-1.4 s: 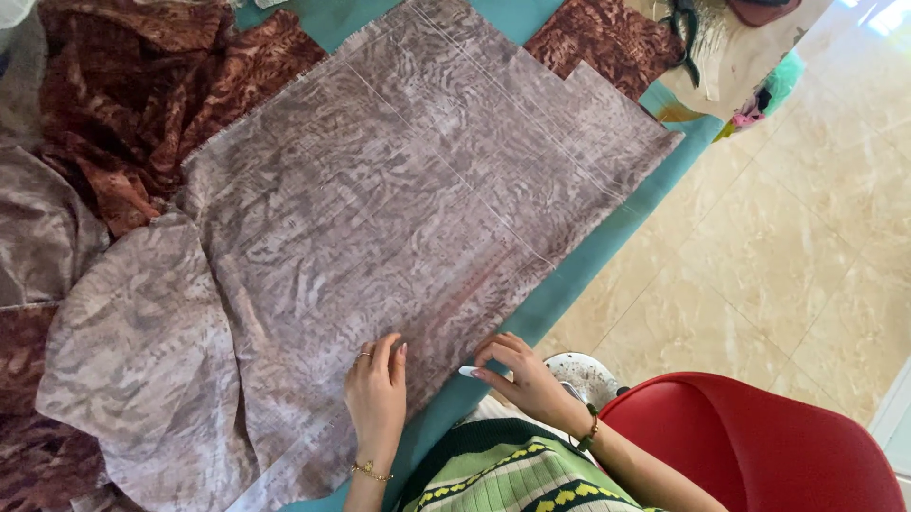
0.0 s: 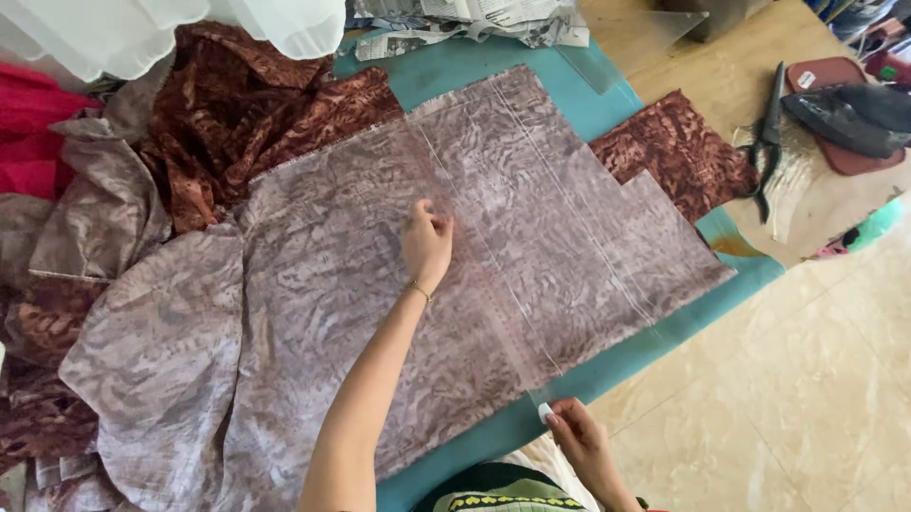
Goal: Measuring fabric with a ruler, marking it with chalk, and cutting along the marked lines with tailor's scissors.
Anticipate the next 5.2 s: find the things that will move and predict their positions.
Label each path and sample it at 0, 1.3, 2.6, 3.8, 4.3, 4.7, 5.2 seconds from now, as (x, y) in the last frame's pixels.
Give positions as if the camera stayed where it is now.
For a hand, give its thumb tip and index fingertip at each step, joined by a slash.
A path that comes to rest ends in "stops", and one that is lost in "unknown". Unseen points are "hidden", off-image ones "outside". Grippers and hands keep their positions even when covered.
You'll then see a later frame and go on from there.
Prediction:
white tailor's chalk: (545, 412) (564, 422) (557, 319) (465, 223) (476, 224) (500, 287) (527, 311)
left hand: (451, 220)/(430, 203) (474, 252)/(445, 202) (462, 233)/(442, 201) (453, 226)/(427, 176) (474, 288)/(460, 260) (475, 304)/(464, 258) (527, 362)/(507, 313)
right hand: (551, 417)/(550, 419) (569, 426)/(571, 434) (567, 324)/(569, 323) (477, 230)/(469, 224) (486, 231)/(475, 216) (507, 292)/(495, 277) (536, 321)/(526, 302)

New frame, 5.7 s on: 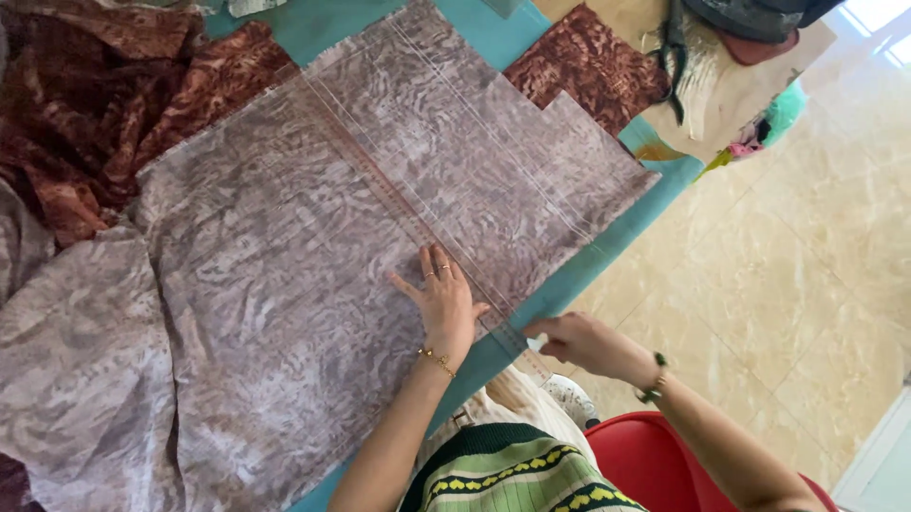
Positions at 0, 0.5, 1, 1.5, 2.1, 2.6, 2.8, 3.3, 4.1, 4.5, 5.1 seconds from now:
long clear ruler: (420, 235) (409, 226) (215, 263) (269, 413) (287, 399) (289, 402) (286, 409) (278, 422) (284, 414) (281, 417) (298, 397)
white tailor's chalk: (534, 341) (509, 365) (467, 371) (459, 373) (447, 382) (442, 391) (444, 388) (393, 339) (400, 350) (428, 355) (433, 329)
left hand: (485, 311)/(446, 255) (466, 271)/(413, 237) (228, 283)/(237, 268) (277, 403)/(254, 423) (277, 411)/(254, 421) (280, 413)/(257, 422) (279, 407)/(260, 405) (392, 385)/(372, 345) (393, 379)/(380, 342) (377, 379)/(372, 347) (334, 391)/(306, 382)
right hand: (541, 349)/(529, 337) (513, 375)/(513, 374) (478, 380)/(477, 390) (457, 383)/(452, 359) (446, 387)/(439, 378) (440, 394)/(438, 386) (444, 388)/(441, 388) (400, 348)/(396, 332) (404, 357)/(398, 337) (433, 356)/(422, 337) (448, 325)/(435, 313)

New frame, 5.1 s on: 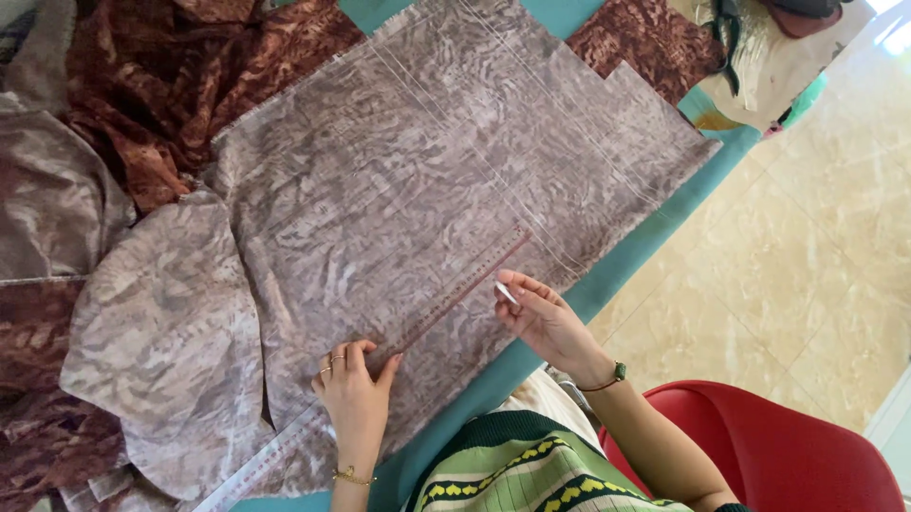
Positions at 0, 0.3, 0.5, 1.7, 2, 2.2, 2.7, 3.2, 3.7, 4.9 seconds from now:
long clear ruler: (363, 364) (368, 364) (376, 360) (225, 156) (226, 154) (229, 156) (230, 164) (179, 189) (172, 193) (166, 191)
white tailor's chalk: (505, 293) (505, 284) (506, 280) (471, 277) (466, 280) (462, 278) (397, 180) (333, 128) (333, 119) (373, 169)
left hand: (397, 359)/(369, 350) (397, 360)/(373, 349) (395, 361)/(376, 344) (256, 153)/(249, 140) (257, 154)/(252, 140) (261, 157)/(254, 145) (264, 161)/(255, 154) (258, 164)/(249, 150) (258, 166)/(249, 153) (242, 153)/(232, 144)
right hand: (521, 289)/(506, 278) (514, 296)/(494, 273) (513, 286)/(498, 280) (473, 274)/(467, 283) (469, 278)/(466, 288) (463, 277)/(461, 286) (410, 174)/(405, 180) (336, 123)/(338, 119) (330, 125)/(333, 120) (384, 167)/(390, 164)

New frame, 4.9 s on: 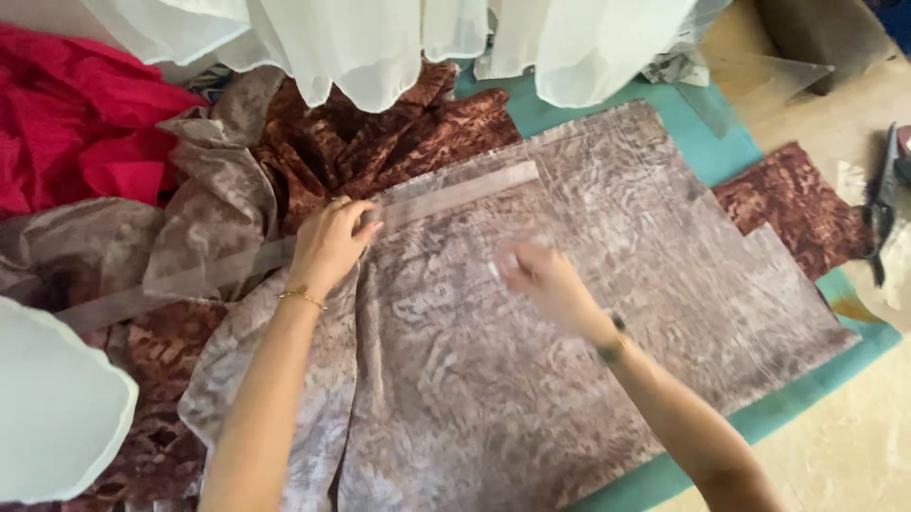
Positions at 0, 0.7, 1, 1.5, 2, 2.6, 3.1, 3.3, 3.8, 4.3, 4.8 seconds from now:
long clear ruler: (306, 245) (470, 315) (513, 366) (516, 362) (503, 354) (499, 345) (491, 344) (492, 337) (492, 337) (495, 342) (502, 355)
white tailor's chalk: (495, 269) (578, 505) outside outside outside outside outside outside outside outside (507, 304)
left hand: (380, 224)/(372, 212) (458, 270)/(468, 275) (482, 312)/(478, 308) (489, 316)/(469, 298) (470, 303)/(455, 269) (465, 296)/(446, 256) (475, 298)/(453, 260) (478, 305)/(451, 257) (486, 322)/(449, 245) (486, 319)/(454, 241) (477, 298)/(450, 238)
right hand: (507, 270)/(512, 268) (586, 507)/outside outside outside outside outside outside outside outside outside (517, 308)/(523, 315)

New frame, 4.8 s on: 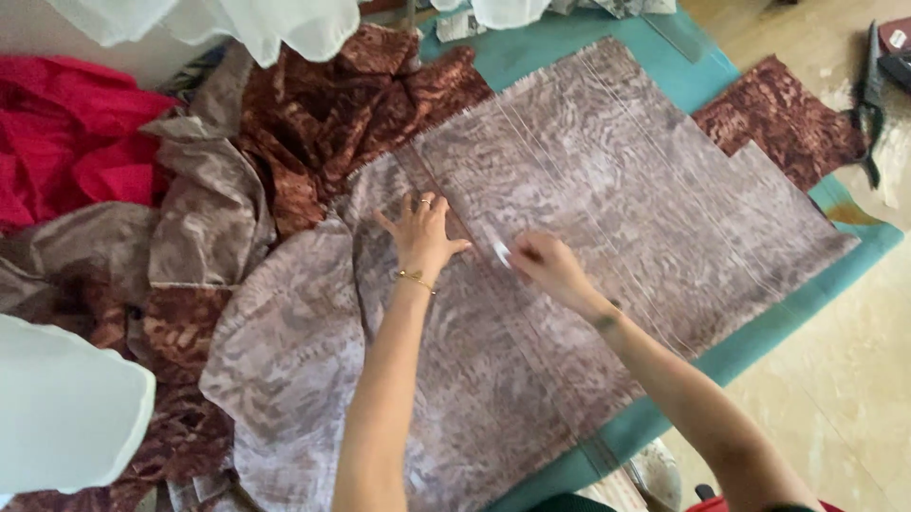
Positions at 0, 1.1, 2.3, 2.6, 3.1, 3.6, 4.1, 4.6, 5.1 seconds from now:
long clear ruler: (505, 306) (504, 302) (535, 343) (531, 345) (536, 342) (554, 322) (738, 198) (771, 62) (749, 50)
white tailor's chalk: (503, 253) (538, 316) (559, 345) (580, 383) (621, 464) (619, 470) (781, 343) (805, 195) (780, 153)
left hand: (473, 254)/(440, 200) (472, 253)/(437, 198) (557, 399)/(523, 338) (541, 384)/(522, 332) (570, 399)/(527, 334) (580, 391)/(534, 334) (690, 359)/(654, 306) (746, 343)/(704, 293) (738, 336)/(699, 289)
right hand: (512, 255)/(519, 261) (545, 321)/(539, 316) (557, 342)/(548, 328) (574, 382)/(564, 368) (627, 462)/(625, 459) (620, 462)/(619, 470) (773, 341)/(766, 343) (801, 195)/(796, 199) (769, 150)/(767, 144)

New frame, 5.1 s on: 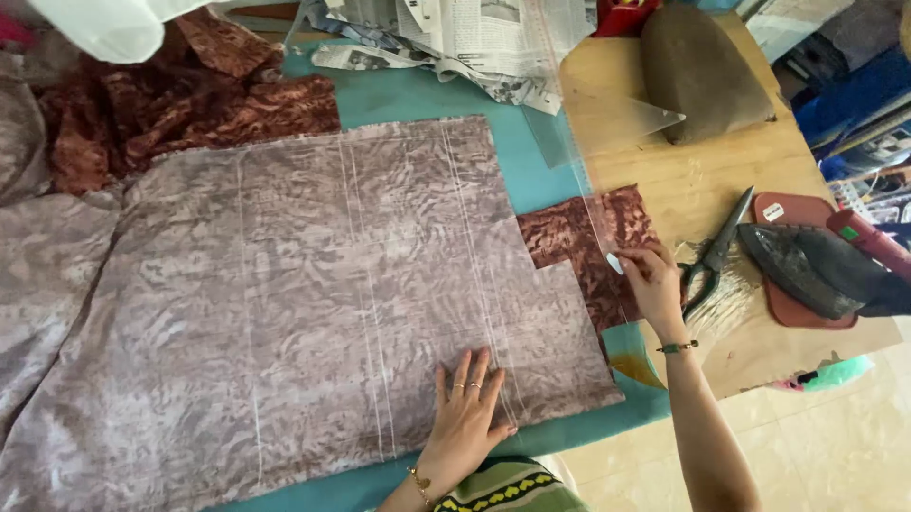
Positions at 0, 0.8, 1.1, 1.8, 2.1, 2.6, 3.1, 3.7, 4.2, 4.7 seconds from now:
long clear ruler: (578, 149) (598, 193) stops
black tailor's scissors: (715, 256) (716, 236) (722, 238) (706, 438) outside (573, 502) (557, 480) (554, 473) stops
left hand: (514, 432)/(497, 371) (539, 478)/(537, 419) (538, 496)/(538, 442) (516, 467)/(517, 443) (524, 468)/(524, 449) (507, 450)/(516, 429) (510, 436)/(519, 409) stops
right hand: (625, 260)/(626, 254) (687, 281)/(714, 268) (699, 267)/(726, 267) (709, 471)/(684, 412) outside outside/(571, 499) outside/(560, 482) outside/(558, 479) stops

